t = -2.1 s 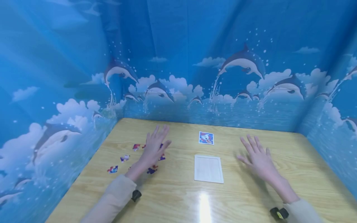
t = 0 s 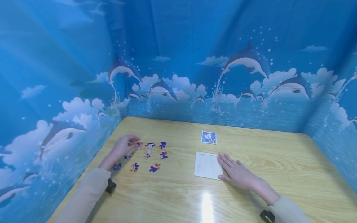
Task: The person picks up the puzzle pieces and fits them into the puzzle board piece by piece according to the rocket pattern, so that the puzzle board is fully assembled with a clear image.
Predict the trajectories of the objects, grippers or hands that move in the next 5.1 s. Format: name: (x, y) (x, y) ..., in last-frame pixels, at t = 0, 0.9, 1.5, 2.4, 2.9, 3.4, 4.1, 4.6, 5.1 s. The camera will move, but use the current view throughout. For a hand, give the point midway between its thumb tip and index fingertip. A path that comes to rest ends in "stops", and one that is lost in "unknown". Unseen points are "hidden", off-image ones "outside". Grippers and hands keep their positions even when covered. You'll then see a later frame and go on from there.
red corner puzzle piece: (139, 146) (139, 145) (140, 144) (150, 140) (162, 141) (179, 143) (198, 150) (202, 156) (201, 157)
left hand: (138, 143) (137, 144) (137, 142) (147, 138) (159, 139) (177, 141) (196, 147) (200, 153) (200, 153)

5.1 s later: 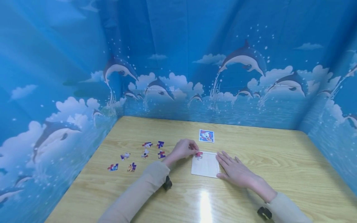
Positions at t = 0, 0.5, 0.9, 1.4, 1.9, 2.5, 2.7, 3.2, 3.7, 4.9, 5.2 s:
purple and white edge puzzle piece: (147, 145) (147, 145) (147, 145) (147, 145) (147, 145) (147, 145) (147, 145) (148, 145) (150, 142) (188, 139) (200, 141)
left hand: (198, 152) (198, 154) (196, 151) (189, 143) (170, 134) (150, 136) (146, 139) (145, 144) (146, 139) (186, 137) (197, 139)

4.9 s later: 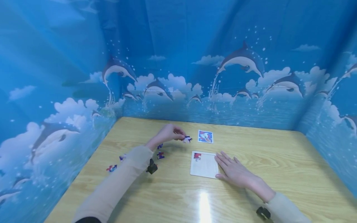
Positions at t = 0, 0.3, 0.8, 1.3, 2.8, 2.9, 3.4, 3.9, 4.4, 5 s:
purple and white edge puzzle piece: (187, 139) (199, 142) (207, 155) (205, 157) stops
left hand: (185, 137) (196, 140) (205, 152) (204, 154) (200, 148) (198, 145) (179, 133) (162, 138) (160, 145) (159, 141)

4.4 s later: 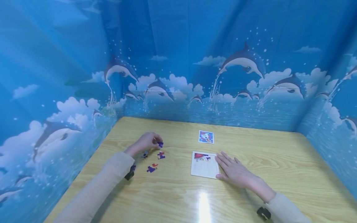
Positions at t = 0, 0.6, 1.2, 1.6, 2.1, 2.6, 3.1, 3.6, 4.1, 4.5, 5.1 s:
dark purple corner puzzle piece: (160, 145) (160, 144) (173, 138) (189, 140) (206, 150) (212, 158) stops
left hand: (160, 145) (160, 141) (173, 135) (189, 137) (207, 146) (212, 154) (213, 155) (213, 157) (212, 155) (199, 144) (167, 133)

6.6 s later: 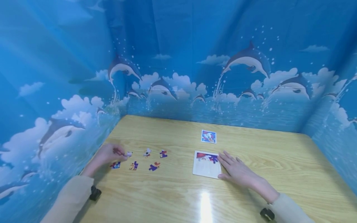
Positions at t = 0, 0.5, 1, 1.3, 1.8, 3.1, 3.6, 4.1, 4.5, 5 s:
mostly white puzzle piece: (128, 155) (130, 154) (141, 147) (151, 144) (169, 143) (201, 162) stops
left hand: (125, 157) (126, 154) (138, 146) (147, 142) (166, 140) (199, 159) (198, 160) (201, 162) stops

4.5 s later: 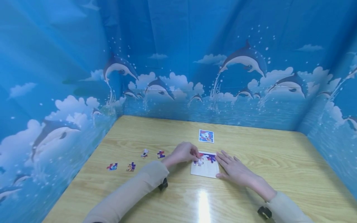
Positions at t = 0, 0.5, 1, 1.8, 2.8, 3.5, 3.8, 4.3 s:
left hand: (198, 160) (200, 161) (197, 159) (198, 158) (199, 156) (198, 160) (197, 163) (196, 151)

